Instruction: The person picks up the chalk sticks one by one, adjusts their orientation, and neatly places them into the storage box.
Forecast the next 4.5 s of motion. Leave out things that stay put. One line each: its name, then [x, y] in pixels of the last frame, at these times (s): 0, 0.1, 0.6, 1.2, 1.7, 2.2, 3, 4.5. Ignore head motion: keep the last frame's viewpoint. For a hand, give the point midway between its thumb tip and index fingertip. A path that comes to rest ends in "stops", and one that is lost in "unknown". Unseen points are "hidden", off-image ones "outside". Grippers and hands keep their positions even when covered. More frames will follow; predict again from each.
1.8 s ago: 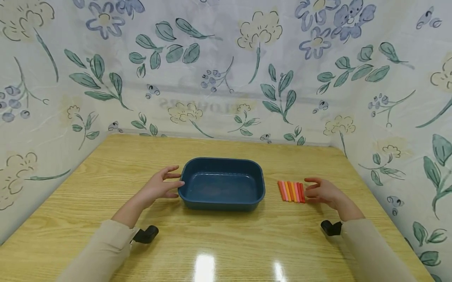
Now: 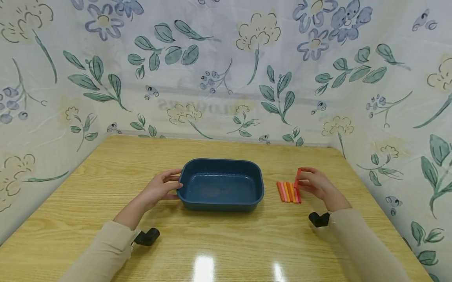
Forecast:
red chalk stick: [297, 178] [295, 176] [282, 171] [265, 163] [250, 157] [235, 155] [209, 159] [199, 180]
right hand: [286, 171] [284, 170] [271, 165] [254, 157] [239, 152] [225, 150] [199, 154] [190, 178]

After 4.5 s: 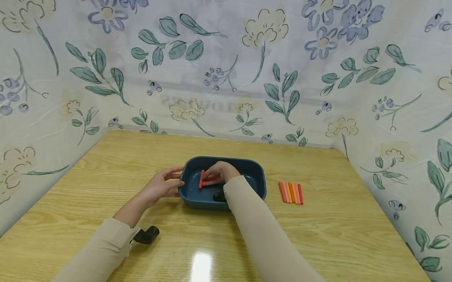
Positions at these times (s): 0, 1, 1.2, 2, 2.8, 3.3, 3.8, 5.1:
right hand: [191, 176] [193, 161] [196, 158] [219, 157] [253, 163] [269, 171] [282, 179] [288, 188]

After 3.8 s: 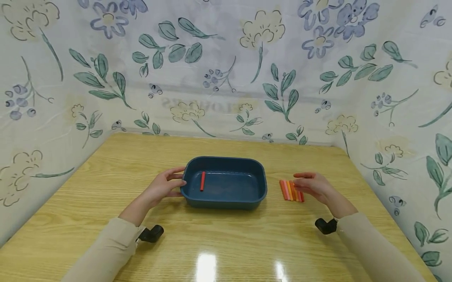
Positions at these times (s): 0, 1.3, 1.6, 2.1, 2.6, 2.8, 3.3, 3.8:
red chalk stick: [302, 193] [303, 191] [302, 187] [293, 176] [281, 169] [275, 167] [261, 159] [244, 154]
right hand: [282, 177] [289, 186] [288, 179] [282, 170] [271, 163] [265, 161] [251, 154] [234, 149]

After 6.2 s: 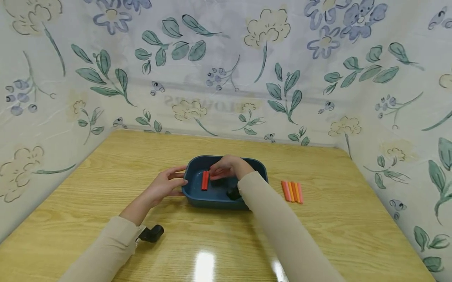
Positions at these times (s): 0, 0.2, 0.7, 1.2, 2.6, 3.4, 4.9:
pink chalk stick: [301, 193] [301, 193] [301, 193] [301, 193] [301, 193] [301, 193] [292, 176]
right hand: [199, 170] [199, 163] [207, 157] [230, 164] [274, 184] [288, 188] [280, 170]

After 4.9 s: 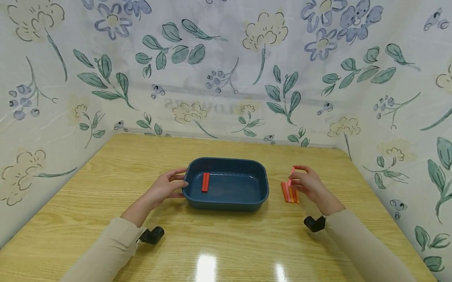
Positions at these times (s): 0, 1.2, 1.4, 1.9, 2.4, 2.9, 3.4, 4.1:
pink chalk stick: [291, 177] [257, 164] [251, 161] [233, 156] [218, 159] [212, 173] [212, 180] [210, 182]
right hand: [280, 170] [246, 157] [240, 155] [222, 150] [206, 156] [200, 172] [201, 180] [202, 171]

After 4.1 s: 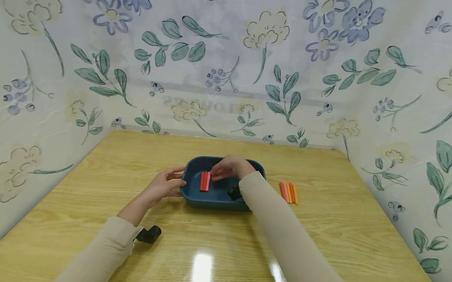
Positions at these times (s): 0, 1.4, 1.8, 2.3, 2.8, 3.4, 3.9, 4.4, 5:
yellow-orange chalk stick: [295, 193] [295, 193] [295, 193] [295, 193] [295, 193] [296, 197] [297, 195] [294, 184] [282, 176]
right hand: [200, 170] [233, 160] [251, 164] [271, 174] [282, 180] [283, 194] [283, 187] [282, 177] [271, 169]

